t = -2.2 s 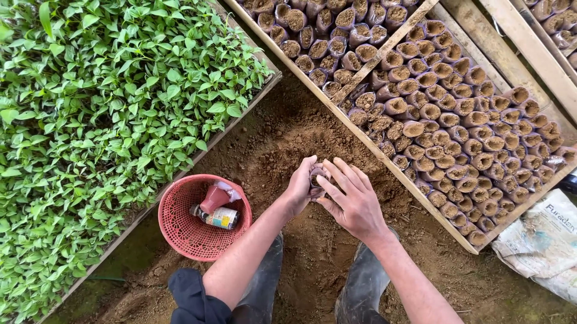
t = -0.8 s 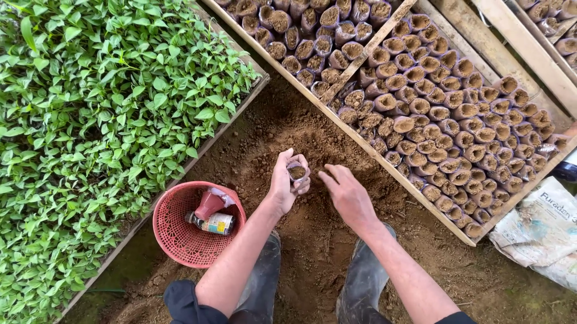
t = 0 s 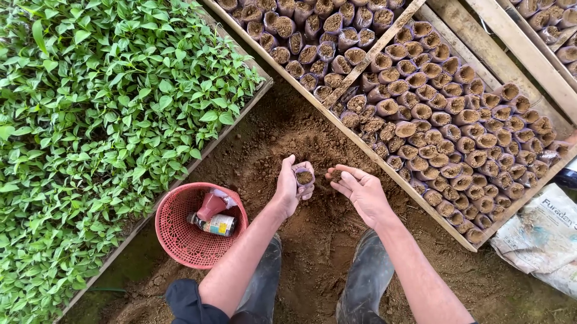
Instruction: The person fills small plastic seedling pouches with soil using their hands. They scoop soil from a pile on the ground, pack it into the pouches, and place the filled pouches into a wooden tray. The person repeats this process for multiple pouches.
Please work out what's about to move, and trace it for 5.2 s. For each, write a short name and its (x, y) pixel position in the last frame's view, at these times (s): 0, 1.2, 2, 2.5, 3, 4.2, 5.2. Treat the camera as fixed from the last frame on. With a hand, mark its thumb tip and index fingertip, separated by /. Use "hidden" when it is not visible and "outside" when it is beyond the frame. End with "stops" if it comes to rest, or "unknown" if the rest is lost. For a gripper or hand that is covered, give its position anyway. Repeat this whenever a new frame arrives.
soil-filled plastic seedling pouch: (304, 178) (285, 164) (317, 179) (316, 178) (315, 180) (311, 177) (301, 174)
left hand: (294, 154)/(310, 176) (273, 146)/(292, 160) (311, 157)/(327, 180) (315, 157)/(323, 178) (313, 160)/(321, 181) (305, 157)/(318, 178) (307, 153)/(313, 169)
right hand: (340, 174)/(334, 164) (319, 183)/(314, 179) (329, 184)/(317, 174) (311, 207)/(309, 184) (309, 202)/(307, 178) (348, 182)/(345, 169) (337, 191)/(330, 179)

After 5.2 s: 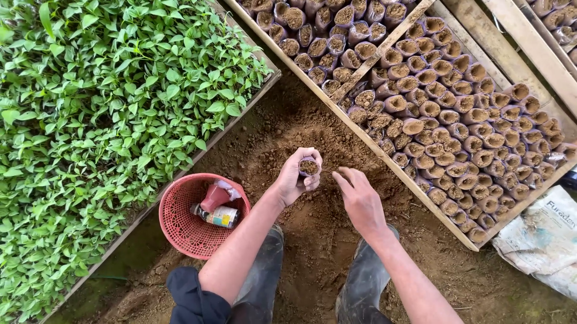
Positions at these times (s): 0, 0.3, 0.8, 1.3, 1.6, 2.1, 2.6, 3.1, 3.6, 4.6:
soil-filled plastic seedling pouch: (308, 168) (312, 171) (320, 175) (322, 176) (321, 176) (319, 175) (297, 157) (307, 166) stops
left hand: (314, 147)/(321, 164) (319, 150)/(324, 168) (324, 154)/(330, 168) (327, 157)/(332, 175) (326, 158)/(331, 175) (322, 156)/(328, 173) (297, 138)/(306, 154) (308, 147)/(316, 166) (309, 150)/(317, 168) (304, 146)/(313, 166)
right hand: (343, 187)/(336, 174) (343, 179)/(334, 175) (320, 188)/(323, 169) (318, 203)/(314, 175) (318, 202)/(315, 175) (321, 198)/(320, 170) (343, 183)/(340, 173) (334, 178)/(326, 174) (348, 174)/(344, 164) (344, 190)/(347, 181)

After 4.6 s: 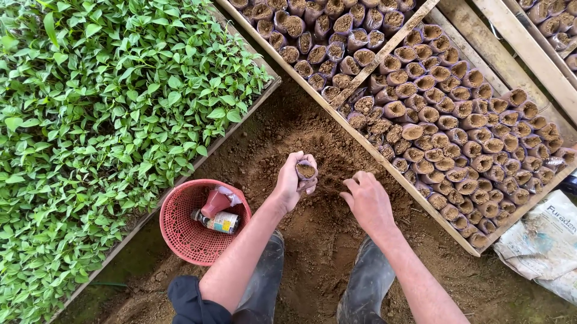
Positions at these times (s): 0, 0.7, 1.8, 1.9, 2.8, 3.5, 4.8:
soil-filled plastic seedling pouch: (306, 171) (313, 177) (314, 175) (317, 175) (321, 179) (307, 171) (322, 183)
left hand: (304, 151)/(313, 172) (312, 158)/(321, 175) (313, 155)/(323, 173) (317, 158)/(327, 171) (327, 162)/(332, 177) (309, 156)/(315, 169) (330, 166)/(337, 180)
right hand: (344, 195)/(347, 186) (332, 179)/(331, 174) (335, 180)/(333, 173) (320, 187)/(320, 177) (319, 207)/(317, 176) (329, 190)/(317, 182) (324, 207)/(322, 178)

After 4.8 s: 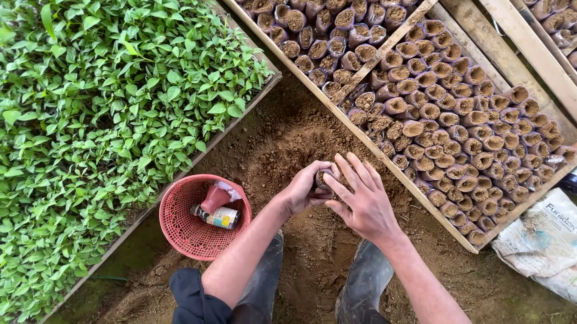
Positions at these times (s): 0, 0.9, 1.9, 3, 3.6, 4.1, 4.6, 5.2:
soil-filled plastic seedling pouch: (323, 179) (327, 181) (322, 178) (319, 175) (323, 181) (320, 183) (324, 192) (314, 199)
left hand: (331, 162)/(337, 176) (335, 165)/(338, 179) (328, 162)/(332, 176) (320, 158)/(326, 171) (327, 165)/(329, 180) (324, 168)/(329, 182) (326, 173)/(332, 187) (309, 152)/(345, 199)
right hand: (324, 204)/(323, 174) (325, 212)/(318, 183) (324, 203)/(320, 172) (338, 182)/(329, 172) (322, 208)/(313, 180) (321, 208)/(315, 180) (325, 207)/(329, 168) (324, 209)/(312, 195)

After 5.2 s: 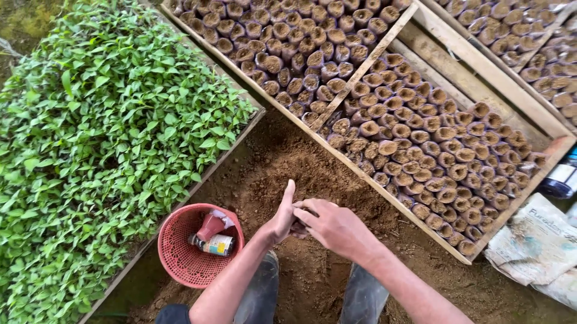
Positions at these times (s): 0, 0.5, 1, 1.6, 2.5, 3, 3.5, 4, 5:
soil-filled plastic seedling pouch: (300, 219) (357, 199) (480, 102) (471, 106) (491, 111) hidden hidden hidden hidden
bundle of empty purplish plastic pouches: (223, 219) (223, 219) (223, 219) (223, 219) (223, 219) (223, 219) (223, 219) (214, 222) (204, 220)
left hand: (290, 175)/(328, 216) (293, 188)/(328, 202) (302, 214)/(315, 207) (302, 227)/(313, 217) (305, 215)/(312, 207) (257, 215)/(279, 214) (210, 244)/(207, 233) (214, 227)/(207, 226) (203, 234)/(204, 225)
right hand: (310, 227)/(298, 214) (359, 208)/(353, 201) (482, 109)/(473, 99) (480, 105)/(459, 108) (517, 114)/(502, 120) (334, 250)/(324, 230) (317, 251)/(314, 243) (269, 262)/(258, 253) (234, 226)/(237, 225)

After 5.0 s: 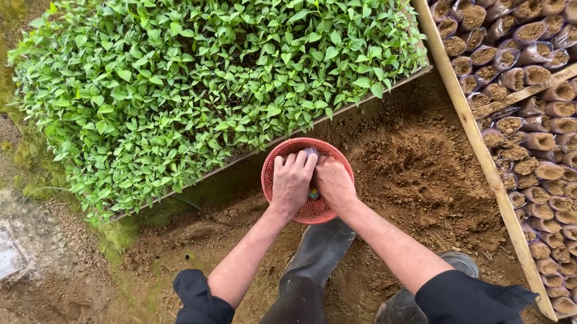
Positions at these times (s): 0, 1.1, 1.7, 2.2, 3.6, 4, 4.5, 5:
empty clear plastic seedling pouch: hidden (422, 207) (456, 226) (462, 229) (466, 221) (468, 224) (478, 226) (483, 226)
bundle of empty purplish plastic pouches: (309, 154) (335, 163) (350, 169) stops
left hand: (305, 167)/(311, 159) (344, 192)/(344, 187) (463, 220)/(450, 218) (475, 230)/(463, 210) (470, 218)/(462, 184) (473, 216)/(470, 190) (479, 217)/(475, 186) (480, 222)/(478, 193)
right hand: (327, 171)/(328, 171) (423, 210)/(419, 208) (455, 233)/(458, 221) (464, 232)/(464, 229) (471, 226)/(472, 226) (478, 226)/(470, 226) (475, 230)/(482, 217) (490, 228)/(483, 229)

